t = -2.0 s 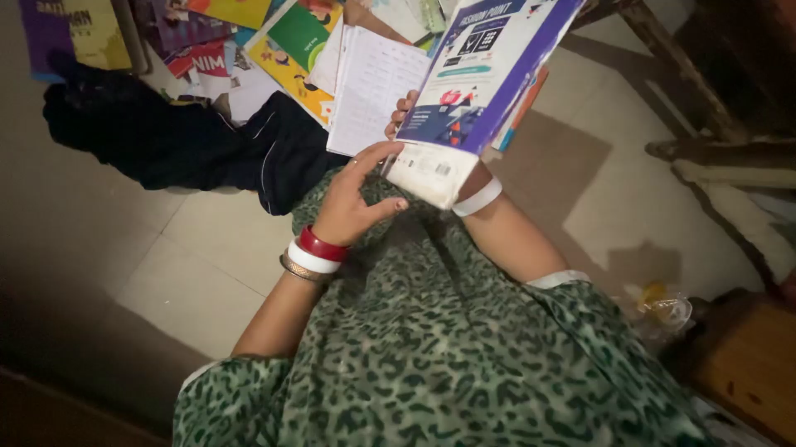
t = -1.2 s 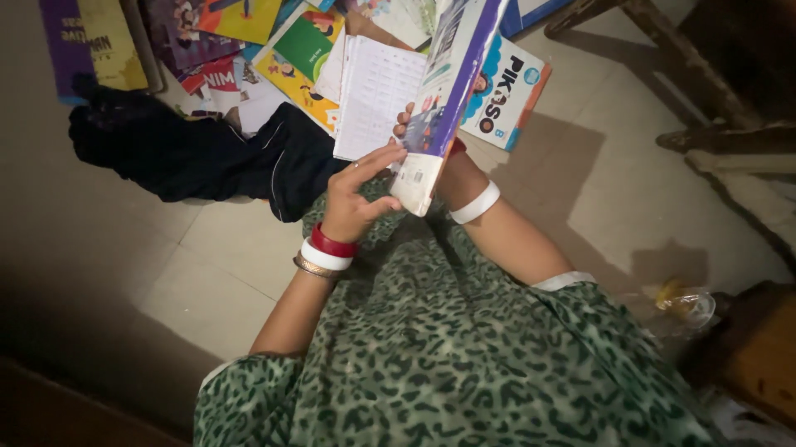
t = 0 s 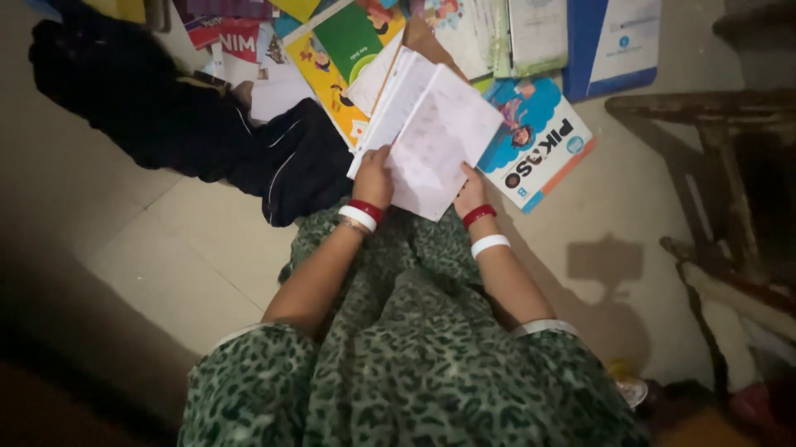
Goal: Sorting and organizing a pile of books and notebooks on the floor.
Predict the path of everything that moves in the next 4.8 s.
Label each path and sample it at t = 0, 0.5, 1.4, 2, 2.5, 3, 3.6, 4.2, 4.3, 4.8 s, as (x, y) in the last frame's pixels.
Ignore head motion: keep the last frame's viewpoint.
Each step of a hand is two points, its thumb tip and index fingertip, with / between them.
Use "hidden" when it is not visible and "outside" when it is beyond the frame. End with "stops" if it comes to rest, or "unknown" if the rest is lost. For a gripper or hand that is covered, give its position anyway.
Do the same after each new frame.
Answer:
notebook with purple and white back cover: (438, 140) (434, 135) (444, 155) (452, 145) (554, 204) outside outside outside outside outside
white coverless lined notebook: (393, 106) (389, 99) (442, 132) (469, 95) hidden hidden hidden hidden hidden hidden
left hand: (385, 171)/(388, 146) (380, 164)/(375, 140) (405, 155)/(384, 122) (399, 173)/(385, 139) (495, 206)/(504, 179) outside outside outside outside outside
right hand: (465, 162)/(454, 159) (454, 160)/(451, 153) (484, 154)/(482, 142) (470, 184)/(479, 160) (562, 302)/(617, 242) (765, 368)/outside outside outside outside outside

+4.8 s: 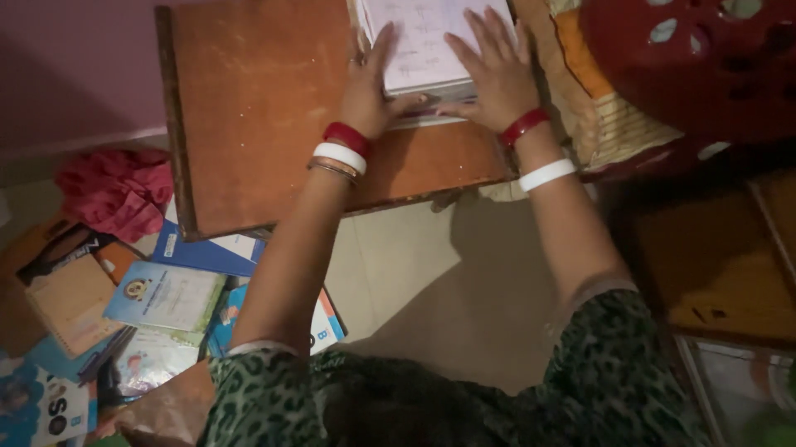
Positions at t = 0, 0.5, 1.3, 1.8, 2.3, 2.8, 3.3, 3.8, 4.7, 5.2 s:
notebook with purple and white back cover: (433, 37) (417, 105) hidden hidden hidden hidden hidden hidden hidden hidden
brown paper-covered notebook: (168, 407) (168, 407) (168, 407) (256, 393) (251, 399) (240, 419) (237, 410) (253, 406) (284, 417) (285, 429)
left hand: (416, 101)/(391, 25) (367, 177)/(295, 136) outside outside outside outside outside outside outside outside
right hand: (442, 104)/(454, 29) (437, 130)/(481, 70) outside/(352, 417) outside/(380, 435) outside outside outside outside outside outside

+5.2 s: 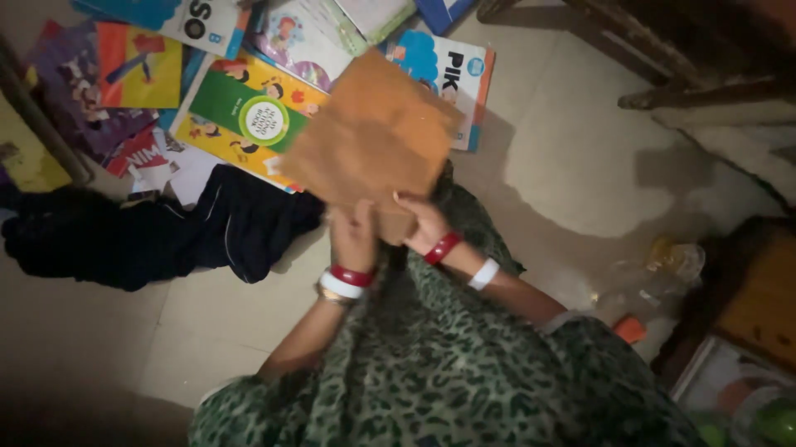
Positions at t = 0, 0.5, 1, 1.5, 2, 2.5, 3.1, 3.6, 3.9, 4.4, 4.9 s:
brown paper-covered notebook: (371, 143) (486, 140) (455, 91) outside (403, 26) (405, 32) (430, 38) (430, 30) (427, 34) (423, 42) (421, 50)
left hand: (367, 204)/(351, 189) (453, 214)/(447, 214) (399, 150)/(399, 147) (313, 40)/(310, 38) outside outside (315, 49)/(303, 35) (403, 71)/(388, 52) (391, 70)/(380, 58) outside (297, 62)/(287, 64)
right hand: (400, 196)/(386, 194) (497, 200)/(494, 177) (482, 146)/(471, 113) (424, 26)/(420, 12) (435, 58)/(436, 60) (442, 74)/(438, 70) (455, 86)/(452, 86) (474, 54)/(455, 72) (456, 76)/(454, 79) (448, 81)/(448, 78) (445, 86)/(445, 85)

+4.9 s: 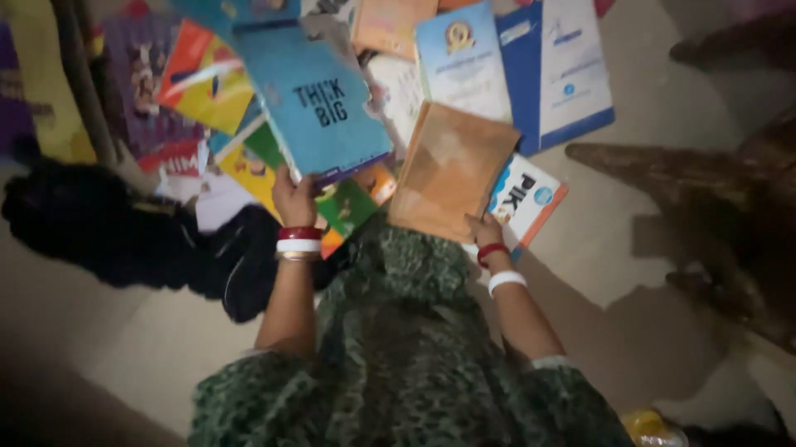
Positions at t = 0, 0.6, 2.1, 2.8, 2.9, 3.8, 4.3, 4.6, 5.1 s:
brown paper-covered notebook: (453, 171) (468, 189) (544, 310) (449, 302) (452, 313) (470, 342) (466, 337) (434, 345) (441, 340)
blue Think Big notebook: (317, 102) (343, 170) (484, 384) (442, 326) (444, 340) (445, 378) (431, 376) (412, 403) (408, 414)
left hand: (312, 174)/(301, 169) (320, 219)/(309, 190) (420, 377)/(415, 346) (404, 294)/(405, 281) (410, 310)/(412, 295) (412, 351)/(436, 345) (410, 338)/(436, 327) (385, 358)/(396, 316) (383, 370)/(404, 362)
right hand: (466, 216)/(468, 211) (470, 227)/(476, 213) (512, 383)/(527, 351) (470, 319)/(474, 307) (471, 332)/(483, 317) (456, 367)/(464, 353) (452, 366)/(451, 348) (438, 392)/(429, 375) (433, 400)/(423, 386)

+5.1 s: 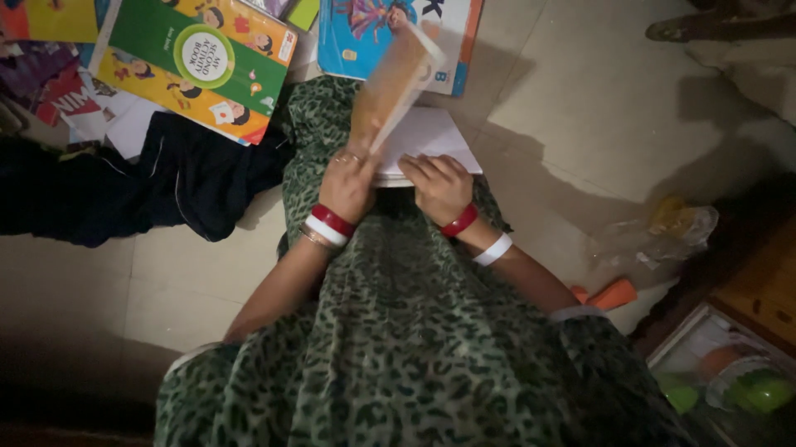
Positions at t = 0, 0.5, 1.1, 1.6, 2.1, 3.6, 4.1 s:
brown paper-covered notebook: (404, 112) (418, 125) (425, 105) (418, 115) hidden hidden hidden
blue Think Big notebook: (393, 183) (421, 162) (424, 123) (419, 146) (428, 105) outside outside
left hand: (366, 172)/(380, 151) (377, 165)/(393, 141) (384, 133)/(375, 105) (364, 126)/(374, 110) (363, 84)/(363, 57) (588, 90)/outside (503, 69)/(505, 17)
right hand: (419, 172)/(403, 160) (457, 157)/(463, 137) (464, 123)/(475, 101) (455, 124)/(444, 113) (482, 116)/(477, 82) (770, 44)/(790, 2) outside

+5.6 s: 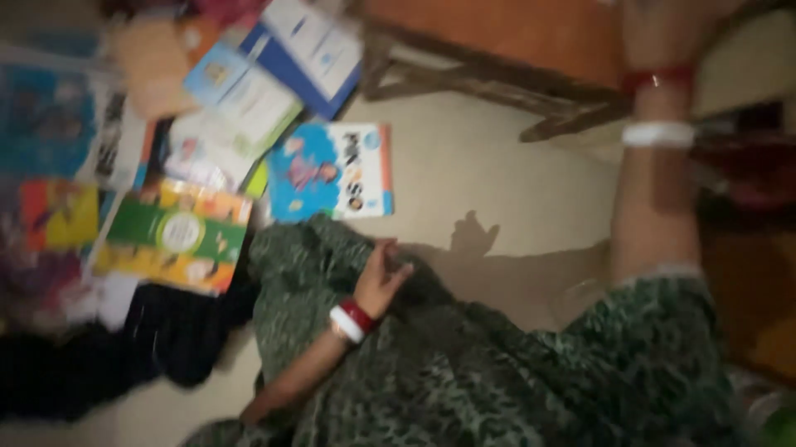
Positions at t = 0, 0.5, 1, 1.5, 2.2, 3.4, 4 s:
yellow and green activity book: (174, 232) (174, 232) (211, 252) (253, 218) (295, 210) (270, 216) (262, 221)
thin blue and white book: hidden (114, 228) (143, 249) (235, 267) (313, 280) stops
left hand: (406, 268)/(388, 239) (301, 252)/(281, 250) (221, 272)/(220, 288) (357, 248)/(356, 242) (282, 241)/(255, 238) (238, 249)/(251, 242) (224, 247)/(243, 234)

